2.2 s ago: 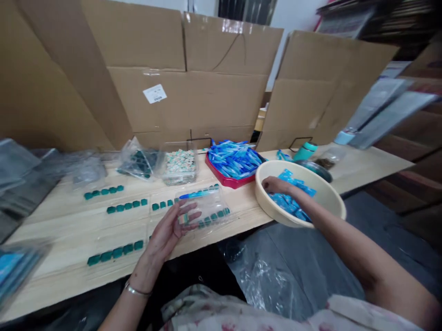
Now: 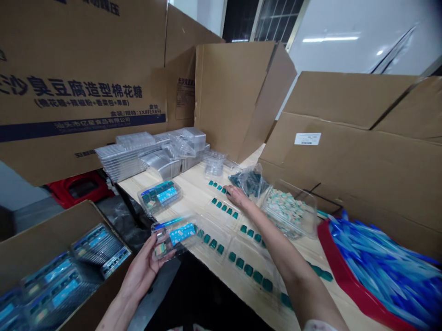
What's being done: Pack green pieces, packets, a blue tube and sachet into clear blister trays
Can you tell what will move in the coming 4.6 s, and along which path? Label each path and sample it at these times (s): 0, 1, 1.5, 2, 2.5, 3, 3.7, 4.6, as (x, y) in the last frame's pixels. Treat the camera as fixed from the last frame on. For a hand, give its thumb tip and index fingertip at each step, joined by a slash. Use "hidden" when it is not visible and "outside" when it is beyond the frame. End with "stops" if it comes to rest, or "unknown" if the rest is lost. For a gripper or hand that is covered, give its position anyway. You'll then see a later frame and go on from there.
clear blister tray: (176, 236) (171, 237) (173, 238) (175, 237) (179, 223) (176, 222) (175, 221) (187, 246)
blue tube: (170, 222) (166, 224) (167, 225) (168, 225) (172, 214) (167, 215) (164, 213) (185, 226)
blue sachet: (182, 234) (178, 235) (179, 235) (180, 235) (185, 222) (185, 219) (183, 220) (192, 250)
clear lid with green pieces: (219, 188) (220, 192) (220, 191) (219, 189) (223, 182) (181, 215) (178, 219) (189, 233)
left hand: (159, 238)/(163, 231) (155, 239)/(161, 232) (154, 240)/(160, 232) (156, 239)/(162, 232) (159, 231)/(164, 226) (163, 227)/(168, 219) (148, 227)/(167, 218) (158, 229)/(177, 229)

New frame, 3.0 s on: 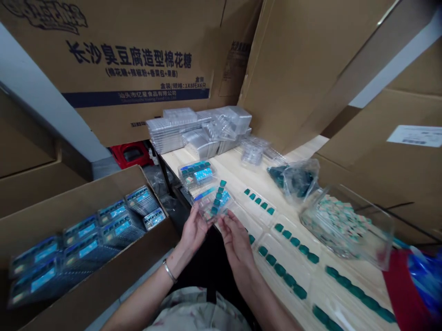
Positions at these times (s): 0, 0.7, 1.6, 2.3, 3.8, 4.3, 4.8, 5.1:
clear blister tray: (211, 202) (210, 201) (219, 227) (210, 206) (193, 171) stops
blue tube: (204, 194) (202, 192) (220, 209) (208, 190) hidden hidden hidden hidden
blue sachet: (220, 201) (217, 202) (223, 232) (215, 212) (199, 170) stops
clear lid with green pieces: (218, 198) (216, 201) (225, 216) (211, 198) (190, 163) stops
clear blister tray: hidden hidden hidden hidden hidden hidden (323, 179) (337, 228)
left hand: (199, 204)/(204, 198) (188, 201)/(203, 197) (195, 205)/(211, 209) (192, 199)/(193, 192) (249, 156)/(247, 149) (268, 148)/(266, 147) (300, 203)/(309, 198) (308, 231)/(313, 211)
right hand: (224, 217)/(229, 212) (214, 222)/(218, 219) (244, 210)/(239, 208) (230, 195)/(230, 188) (298, 219)/(291, 222) (309, 253)/(300, 256) (369, 218)/(371, 204) (380, 240)/(362, 223)

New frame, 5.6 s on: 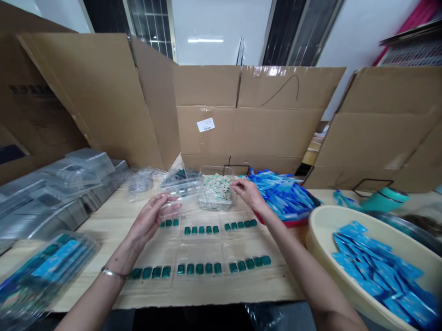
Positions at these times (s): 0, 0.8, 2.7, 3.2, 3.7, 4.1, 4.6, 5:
clear blister tray: (181, 191) (175, 170) stops
left hand: (170, 198)/(171, 196) (160, 172)/(163, 167) stops
right hand: (232, 186)/(229, 188) (220, 178)/(220, 181) (222, 178)/(222, 181) unknown

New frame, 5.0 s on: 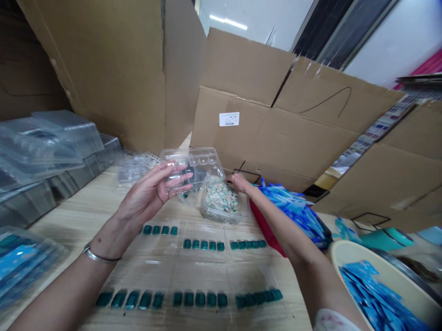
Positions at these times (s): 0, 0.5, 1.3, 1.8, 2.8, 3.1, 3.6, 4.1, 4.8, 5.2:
clear blister tray: (193, 171) (193, 172) (191, 171) (191, 171) (191, 171) (192, 172) (193, 174) (211, 207) (212, 275) (217, 277)
small white-green packet: hidden hidden hidden hidden hidden hidden hidden (230, 191) (201, 272) (205, 275)
left hand: (175, 169)/(179, 162) (176, 170)/(179, 163) (175, 170)/(177, 162) (174, 169)/(176, 162) (175, 170)/(177, 162) (175, 170)/(178, 162) (177, 171)/(180, 165) (194, 205)/(192, 199) (194, 261)/(198, 247) (196, 266)/(200, 251)
right hand: (230, 183)/(226, 185) (237, 190)/(235, 193) (236, 192)/(235, 196) (238, 192)/(235, 196) (236, 192)/(234, 193) (234, 191)/(228, 191) (228, 190)/(225, 188) (235, 194)/(231, 186) (206, 269)/(200, 272) (213, 272)/(210, 280)

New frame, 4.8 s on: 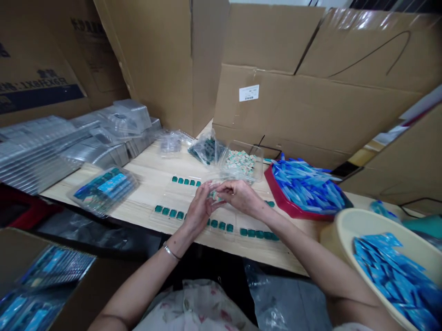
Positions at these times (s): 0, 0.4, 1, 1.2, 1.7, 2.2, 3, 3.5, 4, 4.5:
clear blister tray: (221, 197) (225, 200) (225, 199) (225, 198) (224, 198) (224, 197) (222, 198) (220, 196) (223, 203) (236, 204)
small white-green packet: (214, 196) (217, 198) (217, 199) (217, 199) (216, 198) (215, 198) (214, 197) (214, 197) (205, 204) (216, 206)
left hand: (210, 186)/(213, 182) (211, 189)/(215, 186) (214, 190)/(217, 186) (214, 189)/(218, 186) (214, 189)/(218, 186) (214, 189)/(219, 187) (213, 188)/(217, 185) (211, 188)/(216, 184) (207, 192)/(211, 187) (218, 196)/(223, 192)
right hand: (218, 194)/(214, 196) (222, 198)/(220, 202) (220, 199)/(216, 202) (219, 199)/(213, 200) (217, 200)/(217, 205) unknown

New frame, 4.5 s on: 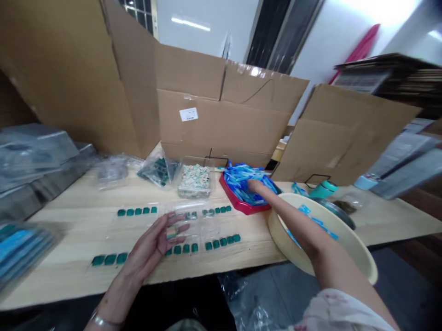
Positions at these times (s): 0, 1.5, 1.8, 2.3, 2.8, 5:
clear blister tray: (191, 222) (218, 238) (212, 228) (121, 257) outside outside
small white-green packet: (171, 232) (198, 245) (192, 241) (95, 289) outside outside
blue tube: hidden (215, 220) (206, 213) (112, 239) outside outside
blue sachet: hidden hidden (246, 214) (135, 255) outside outside
clear lid with green pieces: (119, 258) (119, 258) (119, 258) (120, 259) (121, 260) outside
left hand: (171, 220)/(177, 213) (199, 232)/(202, 223) (189, 226)/(193, 219) (85, 276)/(97, 259) outside outside
right hand: (245, 188)/(247, 185) (299, 199)/(300, 204) (258, 209)/(256, 202) (184, 218)/(185, 220) (119, 304)/(109, 265) outside

